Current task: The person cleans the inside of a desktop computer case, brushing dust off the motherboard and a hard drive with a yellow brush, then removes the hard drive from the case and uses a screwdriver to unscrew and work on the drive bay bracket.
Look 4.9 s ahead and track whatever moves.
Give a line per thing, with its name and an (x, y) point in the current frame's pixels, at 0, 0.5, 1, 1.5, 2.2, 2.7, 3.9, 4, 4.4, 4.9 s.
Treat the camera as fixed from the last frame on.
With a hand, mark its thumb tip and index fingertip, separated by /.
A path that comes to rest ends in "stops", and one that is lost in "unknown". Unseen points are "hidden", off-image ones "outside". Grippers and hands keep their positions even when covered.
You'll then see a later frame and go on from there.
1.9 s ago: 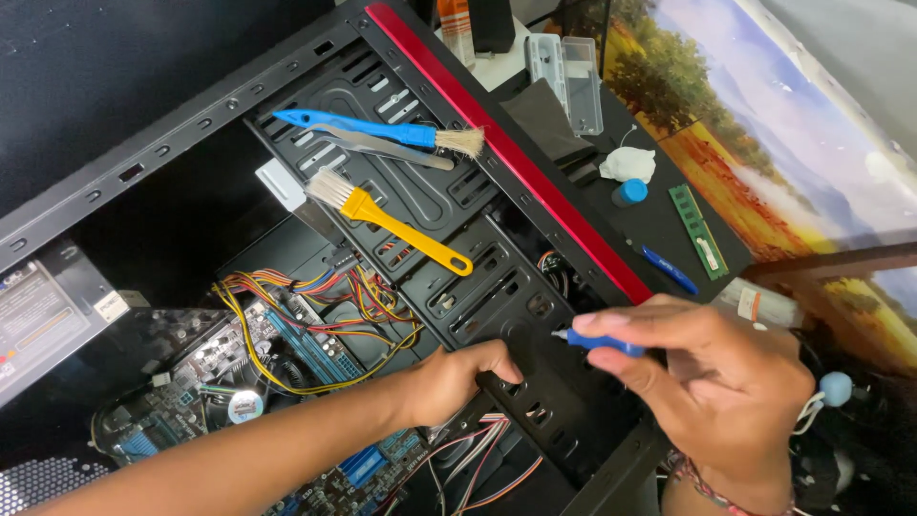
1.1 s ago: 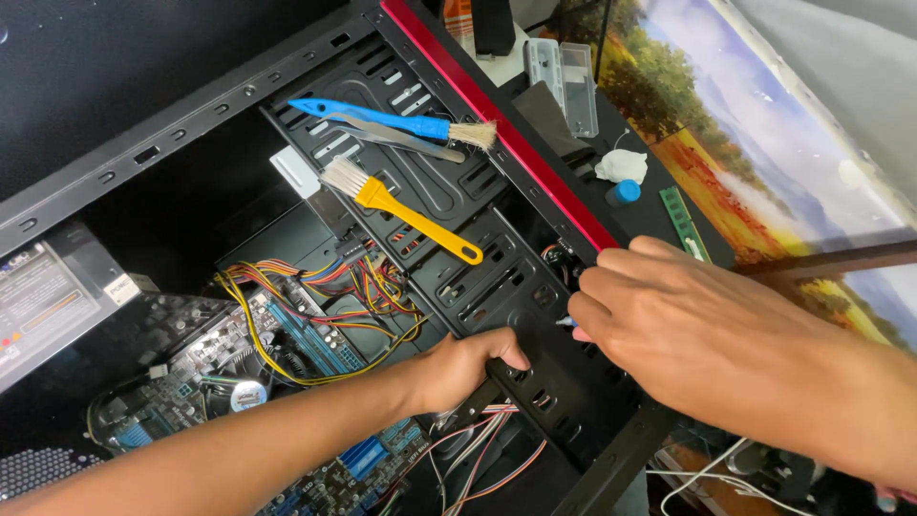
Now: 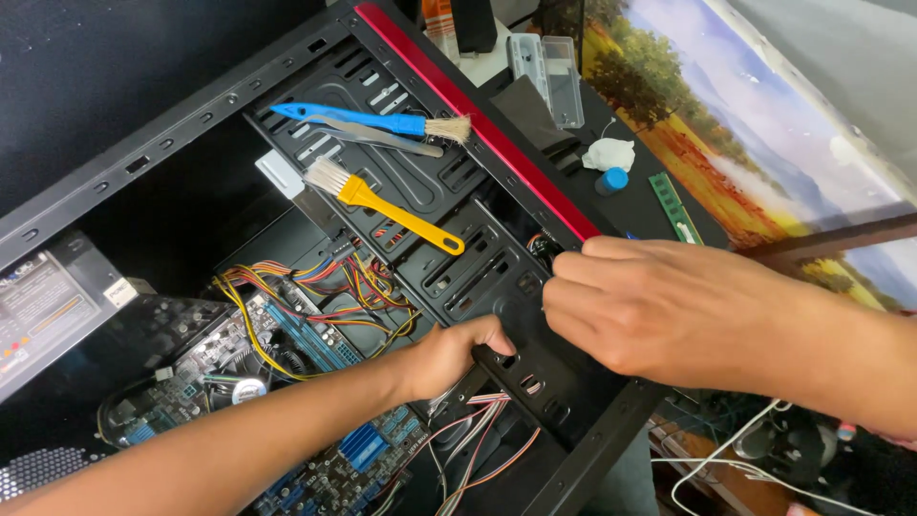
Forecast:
small blue screwdriver: hidden hidden (541, 308) (544, 308) (549, 309) (558, 299) hidden hidden (546, 307) (557, 307)
right hand: (605, 338)/(610, 330) (551, 319)/(617, 320) (585, 334)/(593, 326) (604, 320)/(613, 317) (565, 331)/(580, 306) (556, 319)/(597, 306) (582, 344)/(592, 339) (571, 336)/(574, 329) (565, 327)/(573, 282) (602, 334)/(579, 335)

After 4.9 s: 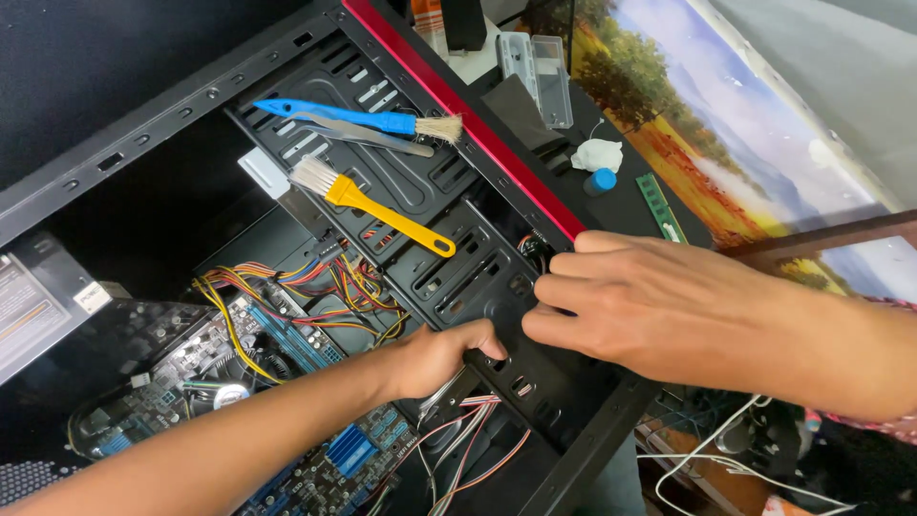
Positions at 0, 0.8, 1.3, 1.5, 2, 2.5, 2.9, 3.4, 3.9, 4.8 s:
small blue screwdriver: (551, 306) (574, 306) (571, 299) (566, 301) (573, 300) (577, 309) (589, 301) hidden hidden hidden
left hand: (481, 353)/(493, 358) (497, 346)/(505, 357) (493, 350)/(506, 359) (494, 348)/(506, 361) (495, 353)/(505, 360) (500, 369)/(490, 344) (575, 371)/(550, 337) (609, 346)/(624, 319) (594, 343)/(617, 319) (587, 345)/(581, 328)
right hand: (598, 334)/(574, 335) (569, 304)/(577, 280) (584, 298)/(604, 268) (581, 303)/(598, 271) (587, 302)/(597, 264) (585, 313)/(602, 273) (589, 306)/(646, 254) (588, 317)/(663, 247) (573, 326)/(647, 251) (575, 326)/(632, 255)

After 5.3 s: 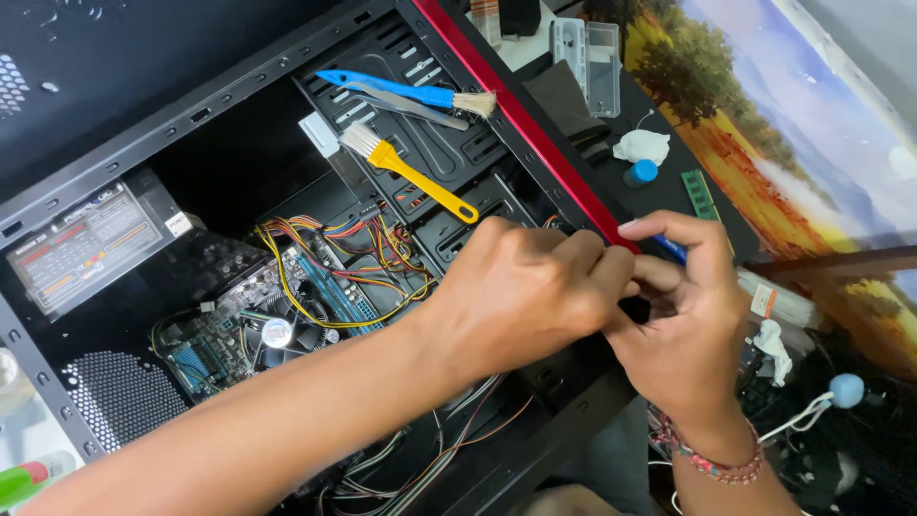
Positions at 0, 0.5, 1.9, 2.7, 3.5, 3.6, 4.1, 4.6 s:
left hand: (591, 290)/(589, 268) (582, 298)/(584, 281) (570, 296)/(579, 276) (576, 301)/(577, 284) (484, 359)/(454, 347) (479, 357)/(453, 348) stops
right hand: (582, 286)/(641, 229) (574, 300)/(632, 210) (577, 298)/(619, 217) (577, 298)/(611, 232) (567, 299)/(600, 287) (566, 308)/(595, 288) (581, 307)/(577, 284) (566, 304)/(577, 275)

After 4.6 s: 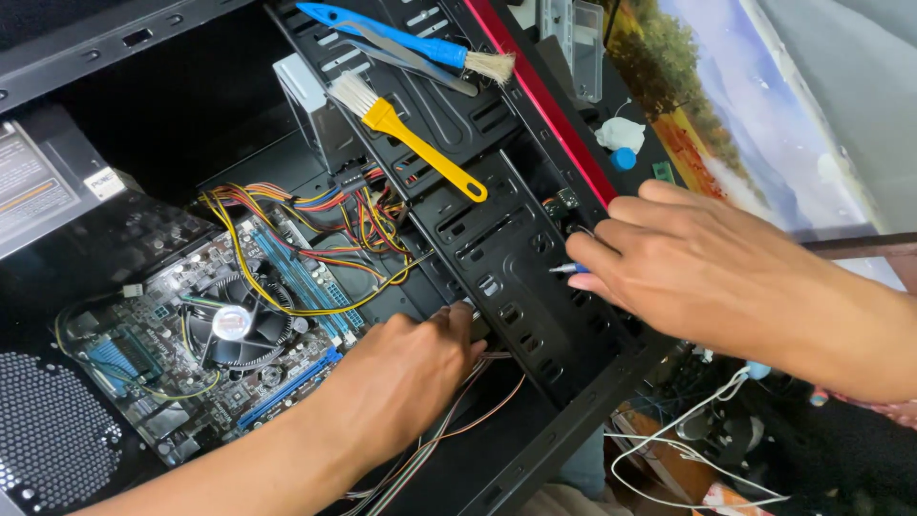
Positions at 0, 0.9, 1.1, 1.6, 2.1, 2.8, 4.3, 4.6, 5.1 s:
small blue screwdriver: (573, 268) (563, 262) (556, 265) (568, 262) (580, 259) (617, 257) (622, 265) (621, 266) (579, 262)
left hand: (479, 346)/(448, 332) (476, 347)/(448, 333) (478, 345)/(452, 326) (476, 346)/(449, 335) (481, 345)/(454, 331) (481, 351)/(450, 331) (482, 355)/(457, 308) (481, 359)/(453, 307) (487, 361)/(448, 316)
right hand: (588, 296)/(599, 266) (599, 295)/(593, 268) (624, 296)/(599, 275) (627, 297)/(605, 281) (576, 280)/(618, 263) (607, 272)/(611, 242) (612, 284)/(609, 256) (622, 293)/(607, 265) (665, 295)/(603, 271)

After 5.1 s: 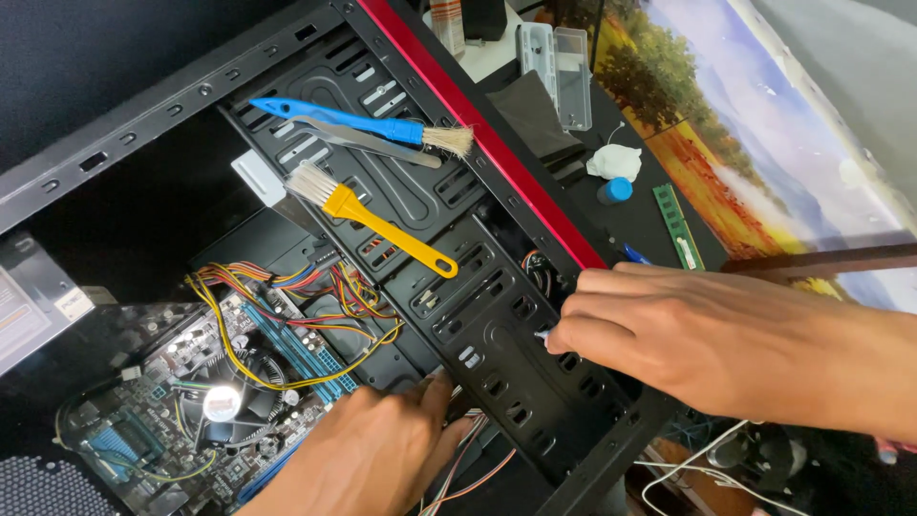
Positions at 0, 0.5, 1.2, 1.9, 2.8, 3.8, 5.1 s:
small blue screwdriver: (545, 335) (562, 339) (591, 346) (587, 367) (578, 375) (581, 376) (571, 357)
left hand: (465, 433)/(428, 384) (560, 386)/(553, 243) (570, 370)/(576, 247) (569, 386)/(614, 259) (575, 388)/(617, 278) (578, 380)/(616, 279) (569, 375)/(588, 301)
right hand: (633, 369)/(568, 345) (624, 370)/(566, 343) (606, 374)/(650, 335) (635, 394)/(618, 366) (618, 398)/(601, 364) (617, 395)/(609, 364) (598, 370)/(583, 338)

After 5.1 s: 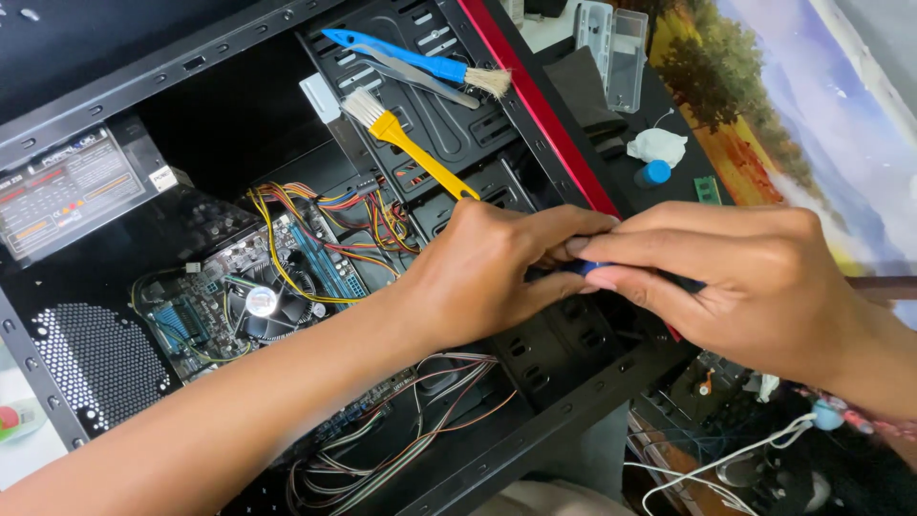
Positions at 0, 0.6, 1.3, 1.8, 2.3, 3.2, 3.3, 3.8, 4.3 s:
left hand: (584, 290)/(611, 219) (601, 278)/(581, 242) (600, 287)/(584, 251) (583, 291)/(612, 227) (584, 299)/(599, 250) (577, 299)/(607, 222) (573, 296)/(611, 227) (579, 281)/(585, 244) (544, 325)/(499, 279)
right hand: (610, 280)/(600, 248) (601, 272)/(625, 247) (600, 276)/(613, 247) (607, 280)/(616, 256) (611, 296)/(616, 260) (613, 294)/(613, 260) (610, 296)/(607, 259) (611, 271)/(605, 236) (608, 289)/(618, 253)

